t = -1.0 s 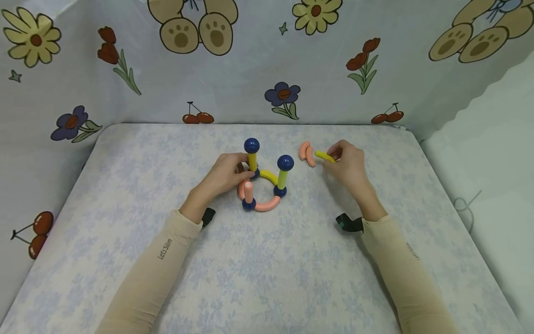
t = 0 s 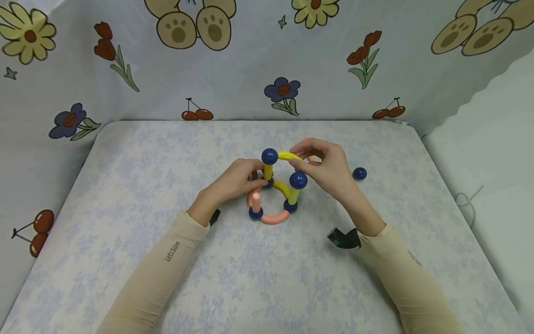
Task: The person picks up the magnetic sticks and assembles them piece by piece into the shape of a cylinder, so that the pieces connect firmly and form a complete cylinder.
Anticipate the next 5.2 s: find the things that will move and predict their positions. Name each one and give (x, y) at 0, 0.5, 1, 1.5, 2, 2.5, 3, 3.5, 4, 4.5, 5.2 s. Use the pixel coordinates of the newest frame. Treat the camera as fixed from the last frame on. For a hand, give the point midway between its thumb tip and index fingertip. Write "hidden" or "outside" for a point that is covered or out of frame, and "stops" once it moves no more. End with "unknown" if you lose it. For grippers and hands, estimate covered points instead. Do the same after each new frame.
magnetic stick and ball frame: (275, 192) (275, 192) (273, 188) (271, 180) (270, 172) (271, 171) (261, 159) (266, 160) stops
yellow curved magnetic stick: (289, 156) (289, 160) (287, 156) (279, 144) (270, 136) (268, 136) (253, 125) (253, 130) stops
blue magnetic ball: (360, 173) (360, 173) (360, 173) (360, 173) (360, 173) (360, 173) (359, 173) (319, 150) (293, 155) stops
left hand: (272, 180) (272, 180) (269, 177) (263, 173) (259, 171) (263, 179) (256, 174) (261, 177) stops
right hand: (295, 157) (293, 154) (291, 183) (289, 185) (289, 172) (301, 162) (362, 169) (320, 148) (291, 156) (311, 149) (324, 155)

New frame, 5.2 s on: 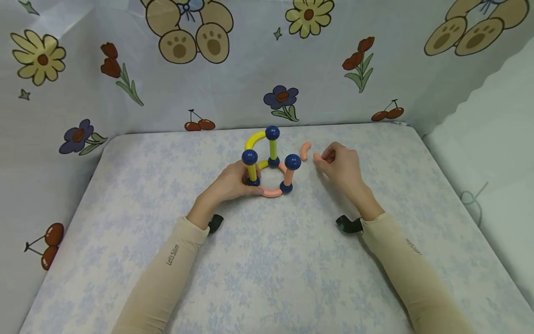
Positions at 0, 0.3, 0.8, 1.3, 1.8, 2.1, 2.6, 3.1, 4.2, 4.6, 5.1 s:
magnetic stick and ball frame: (270, 166) (271, 166) (271, 166) (271, 166) (270, 165) (268, 162) (266, 160) (260, 168) (261, 168) (257, 165) (257, 164)
yellow curved magnetic stick: (255, 138) (255, 138) (255, 138) (253, 139) (252, 139) (249, 137) (244, 146) (238, 164) (240, 162) (238, 158) (239, 158)
blue magnetic ball: (293, 162) (292, 162) (293, 162) (292, 160) (291, 158) (290, 154) (287, 141) (280, 147) (280, 144) (275, 139) (274, 137)
pink curved magnetic stick: (320, 160) (313, 153) (297, 140) (289, 141) (287, 139) (285, 135) (271, 127) (261, 137) (261, 136) (256, 132) (256, 130)
pink curved magnetic stick: (304, 150) (304, 150) (304, 150) (304, 150) (304, 150) (304, 150) (304, 150) (304, 150) (304, 158) (296, 157) (279, 157)
left hand: (264, 185) (264, 185) (266, 185) (265, 184) (264, 183) (262, 183) (255, 179) (249, 168) (250, 167) (246, 165) (245, 164)
right hand: (323, 159) (318, 146) (303, 133) (293, 136) (296, 164) (287, 179) (285, 168) (281, 173) (309, 157) (300, 155) (282, 157)

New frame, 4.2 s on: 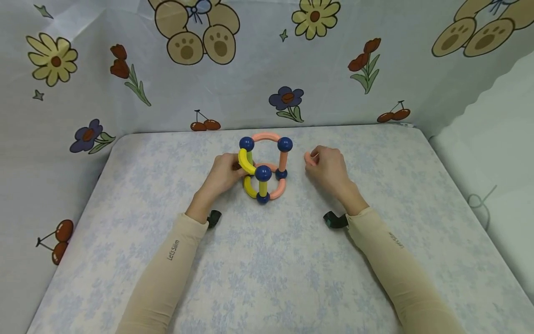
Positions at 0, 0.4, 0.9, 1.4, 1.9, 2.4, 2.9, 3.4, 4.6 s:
magnetic stick and ball frame: (265, 169) (262, 166) (262, 165) (262, 164) (261, 164) (266, 154) (277, 146) (278, 145) (281, 142)
yellow curved magnetic stick: (245, 162) (243, 158) (244, 158) (243, 158) (243, 158) (264, 154) (279, 146) stops
blue magnetic ball: (285, 145) (280, 139) (279, 138) (280, 138) (279, 139) (268, 121) (276, 115) (277, 114) (281, 112)
pink curved magnetic stick: (266, 136) (261, 132) (261, 131) (260, 131) (260, 132) (251, 126) (260, 121) (262, 119) (265, 117)
pink curved magnetic stick: (309, 159) (301, 158) (283, 158) (280, 156) (280, 157) (283, 128) (293, 121) (294, 120) (298, 118)
left hand: (254, 167) (251, 165) (250, 164) (250, 164) (251, 165) (256, 168) (268, 163) stops
right hand: (314, 157) (305, 155) (287, 157) (283, 156) (265, 188) (283, 171) (294, 160) (295, 160) (289, 162)

